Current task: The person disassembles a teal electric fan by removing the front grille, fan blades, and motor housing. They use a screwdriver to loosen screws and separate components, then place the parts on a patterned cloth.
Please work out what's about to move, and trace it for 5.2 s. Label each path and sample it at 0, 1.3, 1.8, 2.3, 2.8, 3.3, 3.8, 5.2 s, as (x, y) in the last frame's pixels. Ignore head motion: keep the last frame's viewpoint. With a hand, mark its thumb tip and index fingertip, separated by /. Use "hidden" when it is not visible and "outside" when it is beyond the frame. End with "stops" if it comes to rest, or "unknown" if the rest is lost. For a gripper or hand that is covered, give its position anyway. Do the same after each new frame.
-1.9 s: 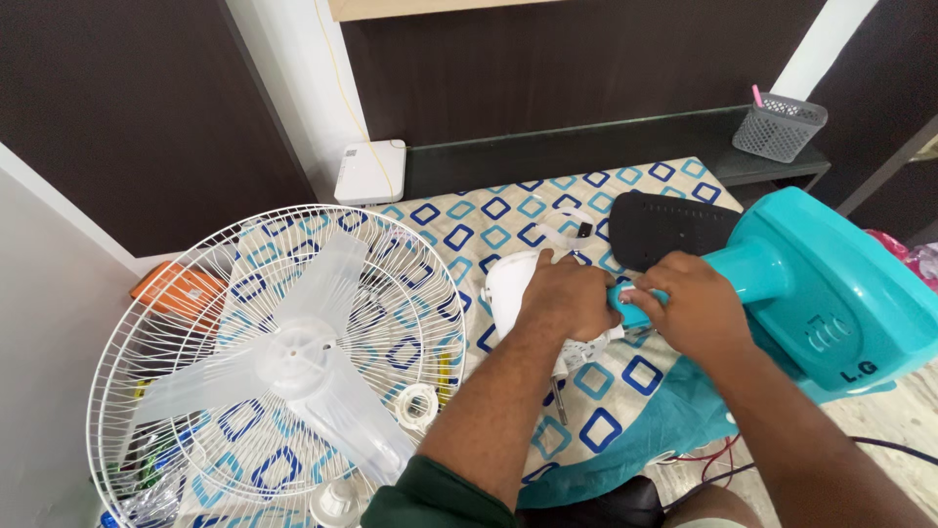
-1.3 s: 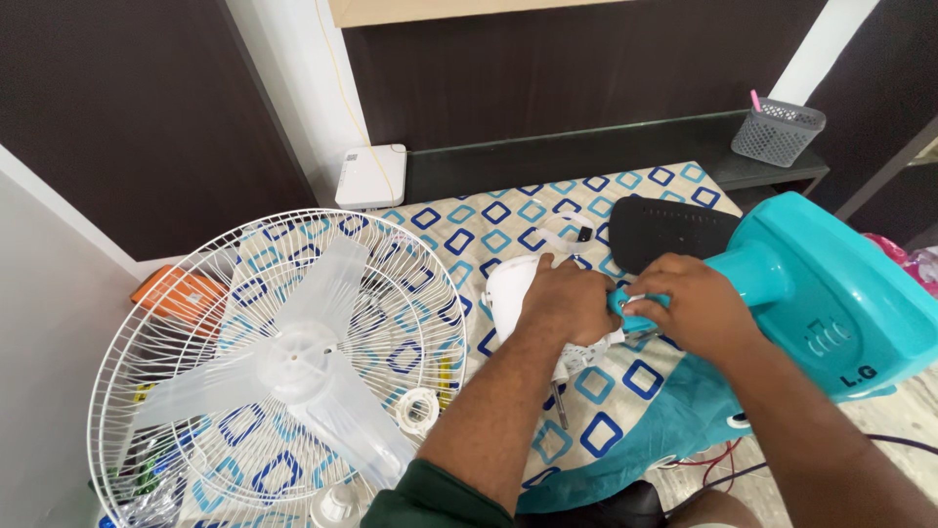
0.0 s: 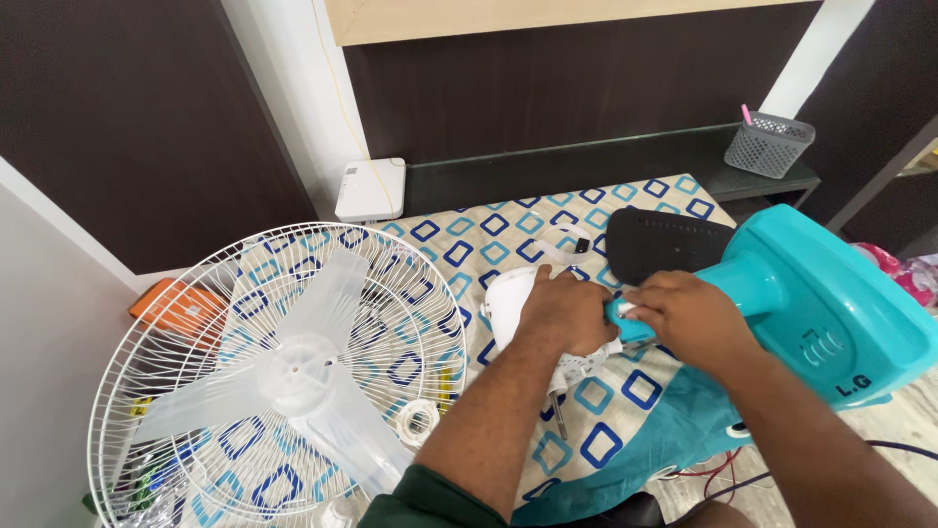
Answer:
teal fan body with white motor: (753, 285) (752, 286) (744, 286) (744, 283) (745, 286) (740, 284) (745, 287) (702, 297)
translucent three-blade fan rotor: (298, 371) (298, 371) (298, 371) (298, 371) (298, 371) (298, 371) (298, 371) (278, 371)
left hand: (614, 335)/(603, 306) (617, 333)/(605, 310) (614, 332)/(606, 304) (617, 330)/(604, 310) (610, 333)/(600, 310) (611, 331)/(599, 309) (612, 334)/(600, 315) (380, 428)/(270, 376)
right hand: (631, 311)/(628, 294) (629, 312)/(641, 290) (639, 314)/(647, 298) (623, 327)/(636, 325) (636, 343)/(623, 301) (634, 337)/(637, 318) (638, 342)/(628, 299) (432, 431)/(472, 399)

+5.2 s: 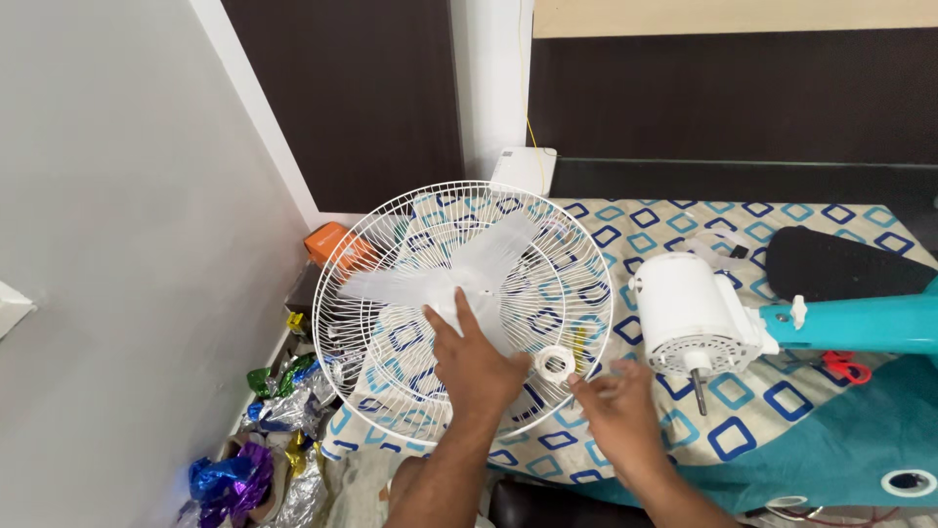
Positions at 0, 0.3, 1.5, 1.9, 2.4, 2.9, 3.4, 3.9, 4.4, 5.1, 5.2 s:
translucent three-blade fan rotor: (457, 290) (465, 265) (339, 278) (419, 253) (503, 247) (428, 249) (324, 276) (273, 324) (312, 310) (467, 305) (467, 305)
white plastic ring nut: (554, 362) (562, 363) hidden (705, 360) (849, 440) (860, 397) (882, 402) stops
white plastic blade cap: hidden hidden (460, 406) (673, 331) (806, 403) (795, 405) stops
left hand: (529, 361)/(452, 292) (489, 335)/(430, 270) (373, 371)/(330, 321) (450, 353)/(417, 298) (527, 342)/(502, 284) (460, 338)/(430, 287) (370, 361)/(330, 317) (327, 396)/(279, 362) (358, 389)/(322, 349) (353, 383)/(301, 380) (365, 385)/(372, 381)
right hand: (571, 380)/(609, 366) (560, 378)/(567, 343) (481, 414)/(468, 397) (675, 350)/(685, 320) (817, 434)/(829, 405) (841, 394)/(861, 370) (623, 384)/(633, 368) (583, 383)/(590, 389) (587, 376)/(595, 376) (585, 376)/(587, 370) (585, 377)/(588, 368)

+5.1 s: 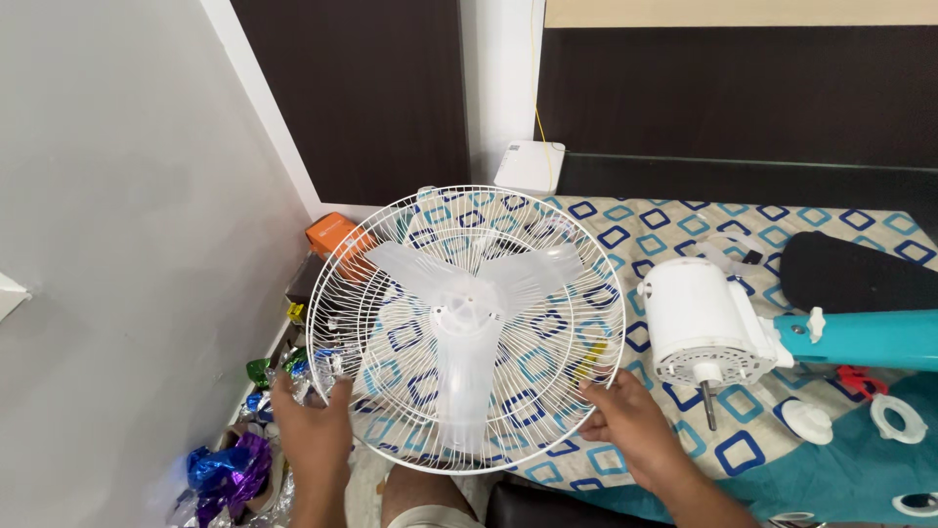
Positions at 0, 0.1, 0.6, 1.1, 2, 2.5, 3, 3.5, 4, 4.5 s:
teal fan body with white motor: (879, 337) (879, 337) (879, 337) (879, 337) (879, 337) (879, 337) (879, 337) (879, 337) (879, 337) (913, 338)
translucent three-blade fan rotor: (466, 308) (466, 308) (430, 298) (371, 294) (417, 289) (404, 290) (472, 295) (468, 290) (482, 298) (482, 298)
round white wire fan grille: (467, 324) (466, 326) (429, 319) (360, 312) (410, 307) (396, 309) (467, 312) (461, 307) (469, 314) (469, 314)
small metal screws: hidden hidden hidden (555, 378) hidden hidden (665, 343) (745, 376) hidden hidden
left hand: (345, 386)/(291, 381) (357, 389)/(365, 384) (340, 427)/(333, 385) (299, 426)/(268, 392) (335, 416)/(315, 375) (332, 420)/(306, 379) (400, 418)/(382, 382) (390, 398)/(382, 385) (546, 419)/(536, 388) (681, 418)/(691, 415)
right hand: (585, 385)/(587, 378) (584, 386)/(587, 376) (561, 361)/(559, 351) (555, 394)/(550, 349) (559, 386)/(553, 378) (586, 335)/(590, 325) (712, 309)/(649, 302) (848, 354)/(732, 328) (857, 398)/(840, 415) (865, 414)/(840, 424)

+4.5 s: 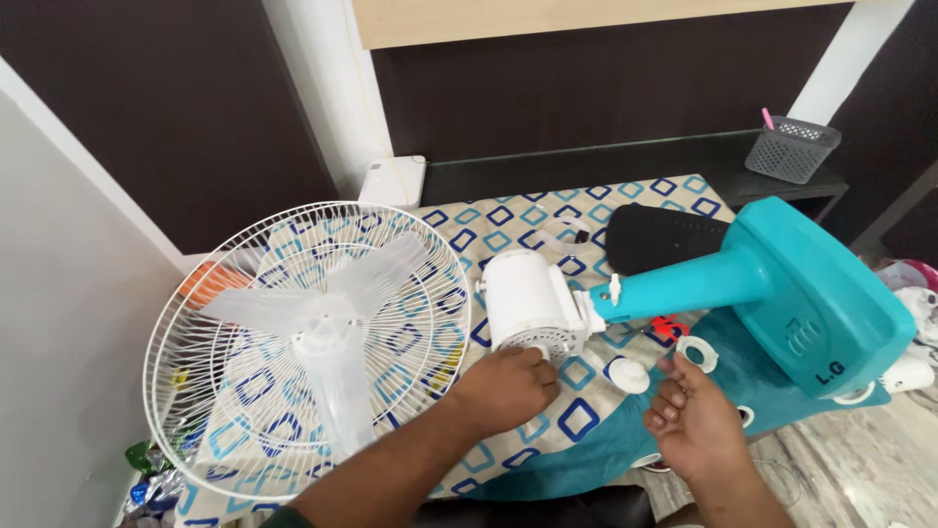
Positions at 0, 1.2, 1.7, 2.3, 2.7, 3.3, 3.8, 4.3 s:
teal fan body with white motor: (711, 282) (729, 292) (721, 290) (724, 286) (727, 285) (724, 282) (714, 284) (714, 284)
small white wing knob: (614, 289) (655, 295) (617, 271) (613, 271) stops
small metal screws: hidden hidden hidden (668, 332) (671, 332) (655, 356) (636, 363) (564, 401)
left hand: (534, 398)/(544, 393) (546, 276)/(543, 277) (547, 251)/(546, 256) (552, 250)/(549, 253) (559, 247)/(556, 250) (541, 280)/(535, 252) (522, 310)/(519, 284) (550, 417)/(554, 388)
right hand: (682, 356)/(666, 369) (766, 288)/(711, 271) (735, 257)/(695, 282) (706, 277)/(677, 305) (702, 277)/(673, 306) (671, 327)/(648, 330) (639, 335)/(620, 325) (624, 349)/(541, 361)

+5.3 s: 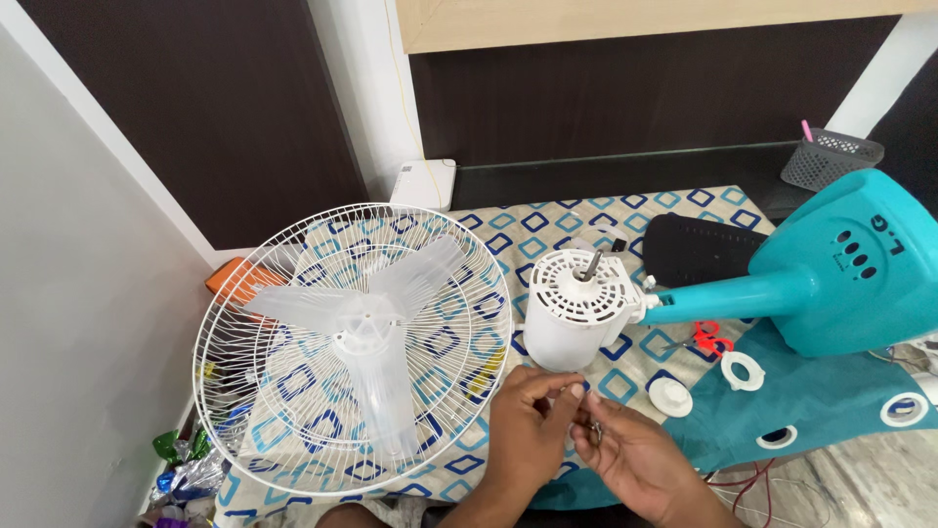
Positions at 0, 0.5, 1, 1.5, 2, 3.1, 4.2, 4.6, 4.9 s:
teal fan body with white motor: (756, 295) (756, 295) (770, 283) (758, 276) (759, 271) (764, 273) stops
small white wing knob: (649, 282) (649, 282) (654, 274) (655, 269) (658, 263) (666, 266) stops
small metal screws: (594, 430) (628, 410) (642, 334) (614, 301) (599, 312) (605, 332) stops
left hand: (575, 393)/(579, 381) (587, 369)/(592, 347) (606, 279)/(603, 275) (612, 270)/(608, 275) (610, 270)/(612, 274) (617, 292)/(617, 293) (631, 296)/(622, 301) stops
right hand: (600, 396)/(578, 398) (623, 379)/(607, 384) (658, 338)/(638, 338) (618, 317)/(616, 305) (605, 325)/(603, 317) (610, 345)/(617, 334) stops

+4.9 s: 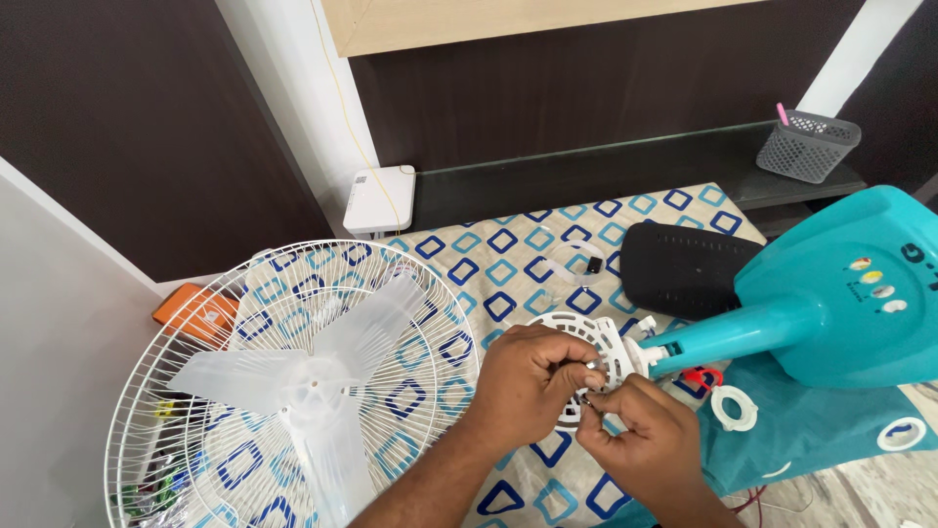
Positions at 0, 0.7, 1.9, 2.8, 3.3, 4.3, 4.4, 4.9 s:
teal fan body with white motor: (762, 327) (760, 327) (772, 341) stops
left hand: (600, 369)/(593, 369) (597, 353)/(590, 356) (598, 350)/(594, 350) (596, 348)/(597, 347) (596, 349)/(599, 351) (598, 341)/(601, 345) stops
right hand: (583, 411)/(597, 404) (583, 414)/(597, 410) (587, 405)/(595, 392) (585, 405)/(589, 392) (590, 401)/(596, 390) (605, 406)/(593, 384) (603, 405)/(596, 390) (591, 406)/(586, 396)

